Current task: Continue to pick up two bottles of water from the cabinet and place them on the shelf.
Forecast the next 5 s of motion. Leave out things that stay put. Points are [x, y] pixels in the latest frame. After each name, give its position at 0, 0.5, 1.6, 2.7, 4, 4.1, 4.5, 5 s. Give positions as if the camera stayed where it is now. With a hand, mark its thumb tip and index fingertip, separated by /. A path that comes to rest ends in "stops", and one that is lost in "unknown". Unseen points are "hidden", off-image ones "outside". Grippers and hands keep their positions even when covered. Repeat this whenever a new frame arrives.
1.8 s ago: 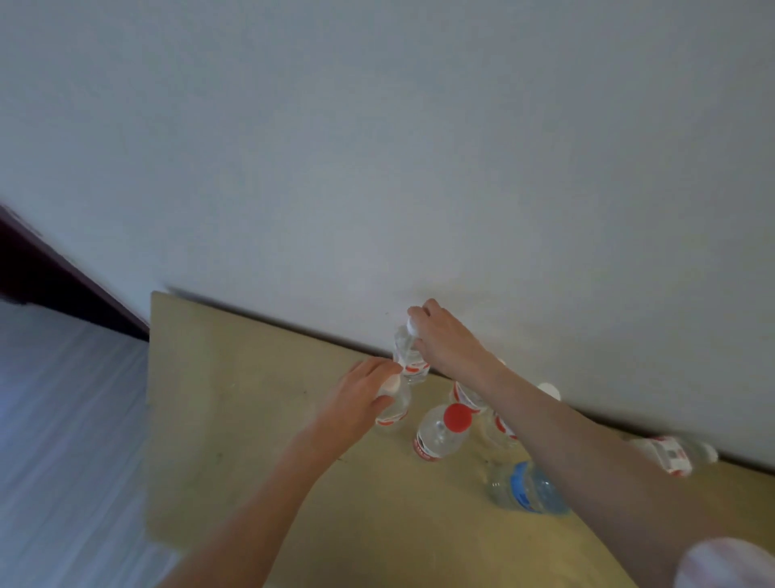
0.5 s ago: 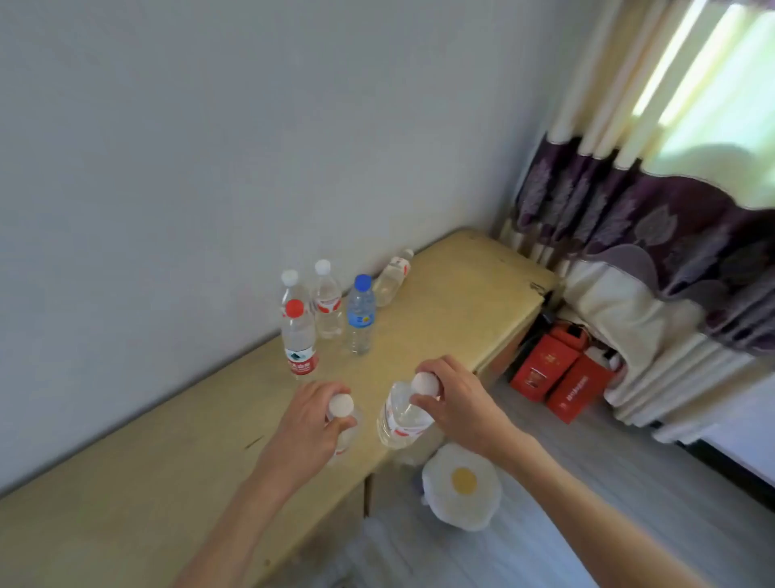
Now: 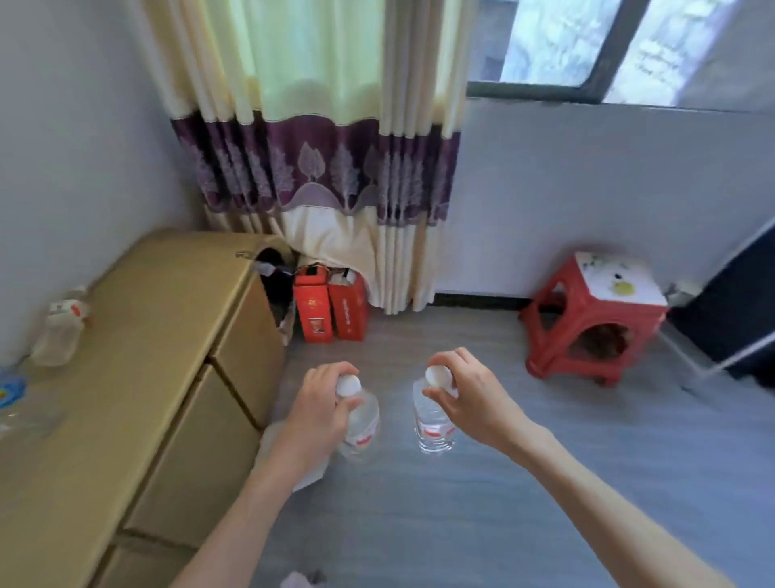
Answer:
white-capped water bottle with red and white label: [357, 421] [612, 409] outside outside outside outside outside outside
white-capped water bottle with red and white label: [434, 413] [741, 438] outside outside hidden hidden hidden hidden
left hand: [356, 391]/[356, 370] [663, 370]/[672, 356] outside outside outside outside outside unknown
right hand: [423, 384]/[428, 365] [753, 405]/[763, 400] outside outside unknown

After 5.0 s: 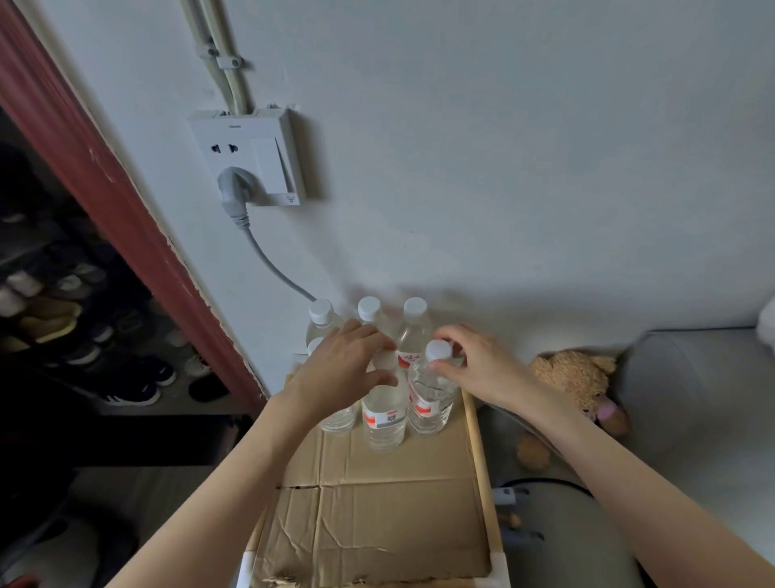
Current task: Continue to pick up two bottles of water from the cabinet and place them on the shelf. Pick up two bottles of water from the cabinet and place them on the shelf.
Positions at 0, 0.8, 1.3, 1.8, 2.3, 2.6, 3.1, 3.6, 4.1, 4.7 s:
white-capped water bottle with red and white label: [384, 406] [381, 395] [373, 388] [373, 387] [373, 385] [373, 385] [373, 385] [373, 385] [373, 385] hidden
white-capped water bottle with red and white label: [432, 390] [429, 391] [421, 388] [416, 383] [417, 385] [417, 383] [417, 379] [416, 381] [412, 389] hidden
left hand: [398, 373]/[399, 341] [384, 361]/[392, 336] [372, 352]/[381, 327] [371, 354]/[381, 325] [370, 376]/[363, 337] [361, 434]/[299, 404] [375, 415]/[315, 393] [368, 421]/[312, 393] [273, 525]/[254, 484] outside
right hand: [426, 363]/[427, 333] [420, 365]/[429, 341] [411, 363]/[414, 339] [406, 365]/[412, 338] [407, 410]/[436, 358] [405, 428]/[424, 391] [397, 419]/[420, 395] [394, 432]/[417, 393] [334, 495]/[341, 451] outside

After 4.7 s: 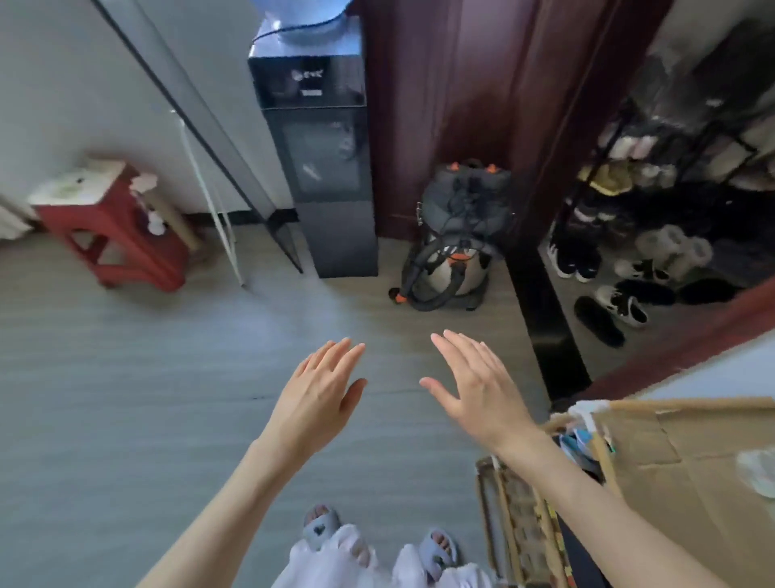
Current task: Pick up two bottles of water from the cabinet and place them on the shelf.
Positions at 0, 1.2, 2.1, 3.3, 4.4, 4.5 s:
left hand: [363, 380]/[357, 352] outside outside outside outside outside
right hand: [423, 377]/[435, 339] outside outside outside outside outside

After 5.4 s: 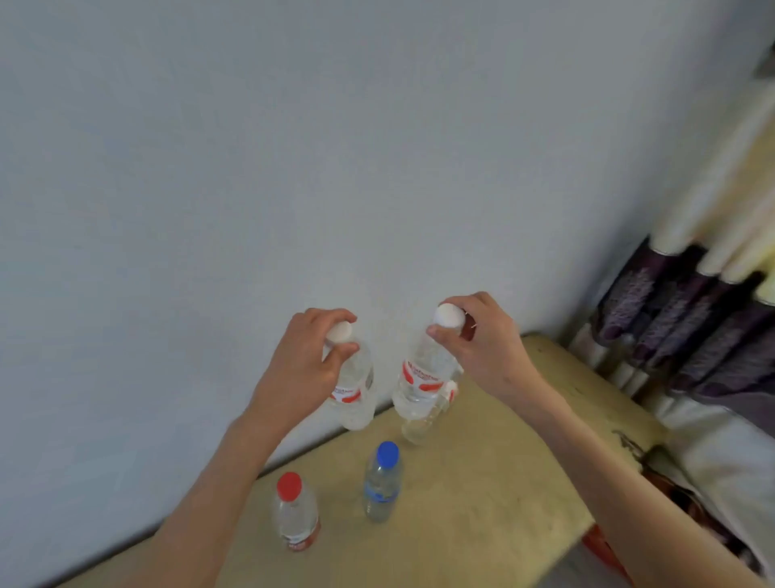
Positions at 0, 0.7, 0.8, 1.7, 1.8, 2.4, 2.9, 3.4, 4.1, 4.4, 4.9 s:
white-capped water bottle with red and white label: [351, 382] outside outside hidden hidden hidden hidden hidden hidden hidden hidden
white-capped water bottle with red and white label: [426, 370] outside outside hidden hidden hidden hidden hidden hidden hidden hidden
left hand: [351, 342]/[355, 317] outside unknown
right hand: [428, 325]/[436, 308] outside unknown

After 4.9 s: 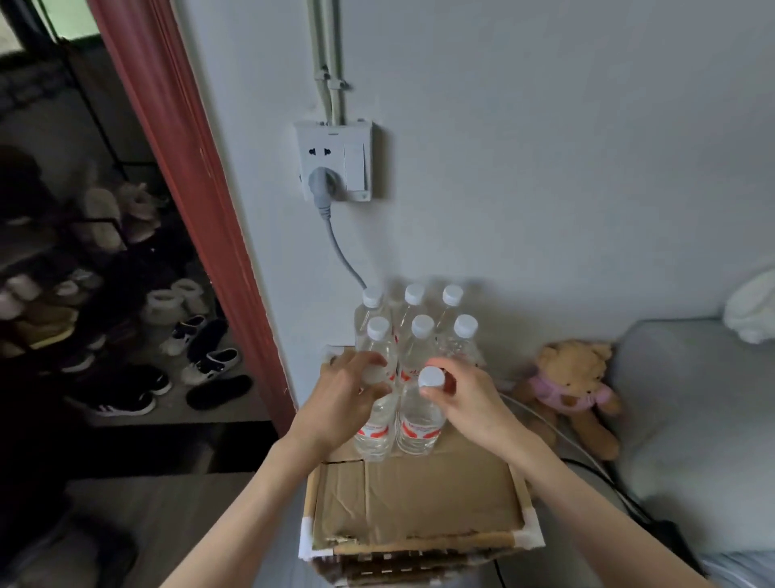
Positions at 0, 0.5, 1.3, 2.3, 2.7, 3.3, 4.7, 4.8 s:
white-capped water bottle with red and white label: [377, 418] [378, 417] [379, 413] [373, 416] [375, 412] [381, 401] stops
white-capped water bottle with red and white label: [423, 415] [427, 410] [427, 409] [427, 405] [427, 403] stops
left hand: [387, 381]/[386, 358] [372, 389]/[389, 356] [385, 391]/[373, 368] [389, 438]/[356, 384] [388, 439]/[365, 424] [395, 427]/[367, 414] [398, 430]/[363, 408] [397, 433]/[362, 412]
right hand: [420, 385]/[421, 364] [428, 389]/[415, 361] [419, 399]/[444, 376] [421, 431]/[441, 379] [420, 425]/[429, 404] [421, 423]/[430, 394] [420, 428]/[432, 405] [424, 432]/[436, 405]

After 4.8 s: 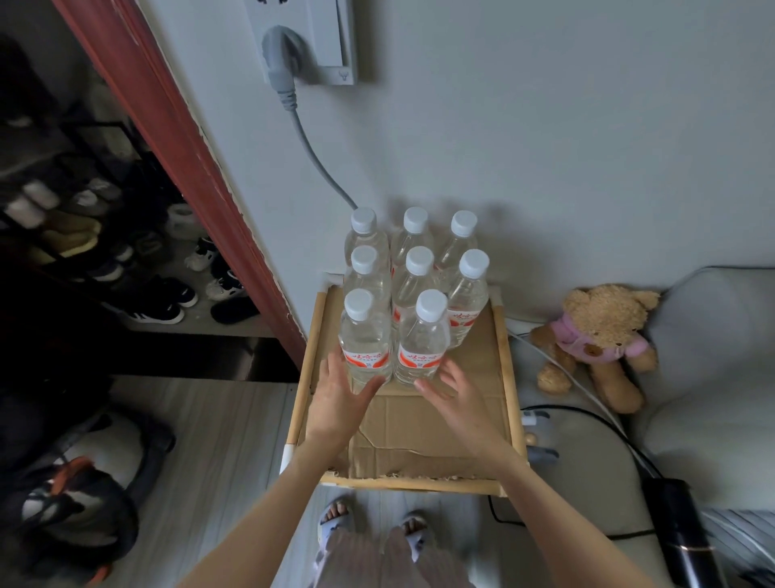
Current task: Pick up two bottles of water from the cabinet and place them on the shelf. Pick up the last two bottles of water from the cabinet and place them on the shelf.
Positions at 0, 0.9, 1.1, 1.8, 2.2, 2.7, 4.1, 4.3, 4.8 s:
left hand: [384, 376]/[349, 350] outside unknown
right hand: [413, 378]/[434, 348] outside unknown

